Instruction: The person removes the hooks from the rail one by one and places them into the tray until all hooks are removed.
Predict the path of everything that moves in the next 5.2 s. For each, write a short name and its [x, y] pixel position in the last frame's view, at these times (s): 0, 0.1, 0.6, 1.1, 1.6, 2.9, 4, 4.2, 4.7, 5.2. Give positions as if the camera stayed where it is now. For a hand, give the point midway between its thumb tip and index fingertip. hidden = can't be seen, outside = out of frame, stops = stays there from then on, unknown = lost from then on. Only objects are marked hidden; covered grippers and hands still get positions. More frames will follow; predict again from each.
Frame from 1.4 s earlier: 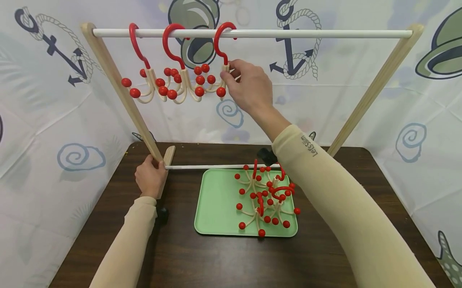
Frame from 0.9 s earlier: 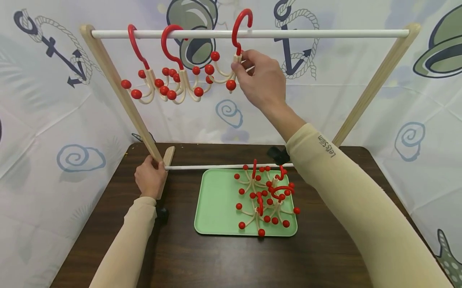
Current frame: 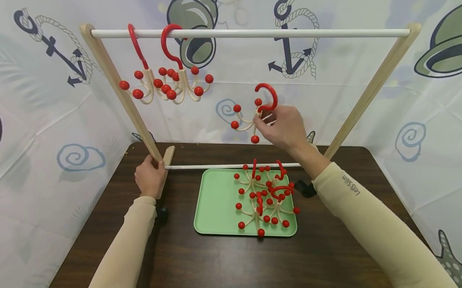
red and cream multi-prong hook: [258, 116] [252, 128] [228, 164] [224, 172] [227, 176] [232, 179] stops
right hand: [249, 116] [244, 131] [224, 166] [219, 172] [226, 173] [234, 171] [198, 101] [187, 87] [171, 74] [179, 77]

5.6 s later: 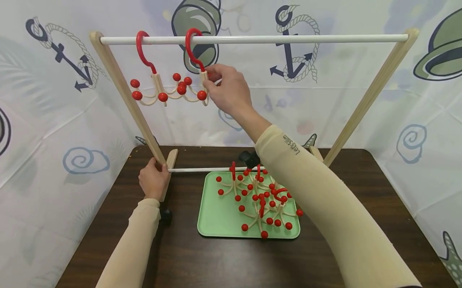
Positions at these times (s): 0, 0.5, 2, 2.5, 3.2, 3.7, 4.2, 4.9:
red and cream multi-prong hook: [204, 77] [225, 67] [235, 163] [226, 208] [227, 210] stops
right hand: [198, 77] [218, 66] [227, 163] [217, 208] [219, 206] [219, 207] [221, 207] [237, 176]

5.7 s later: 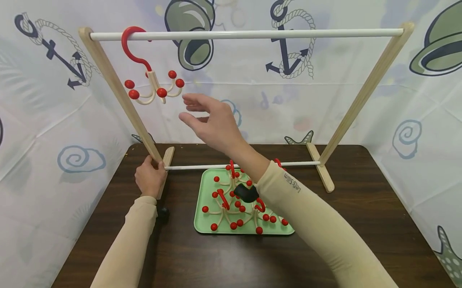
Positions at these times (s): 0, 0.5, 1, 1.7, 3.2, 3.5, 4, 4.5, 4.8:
red and cream multi-prong hook: [152, 77] [152, 77] [147, 77] [151, 78] [194, 149] [194, 165] [201, 170] [205, 177] [208, 178]
right hand: [176, 107] [150, 81] [145, 80] [148, 83] [189, 147] [188, 165] [197, 170] [202, 175] [204, 175]

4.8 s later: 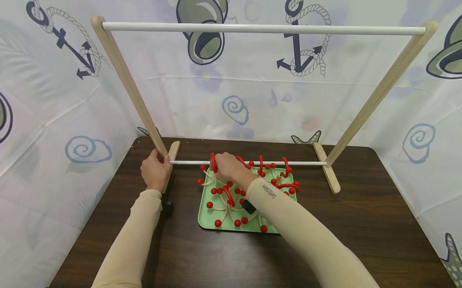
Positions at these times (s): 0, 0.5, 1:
right hand: [210, 171] [214, 175] [222, 169]

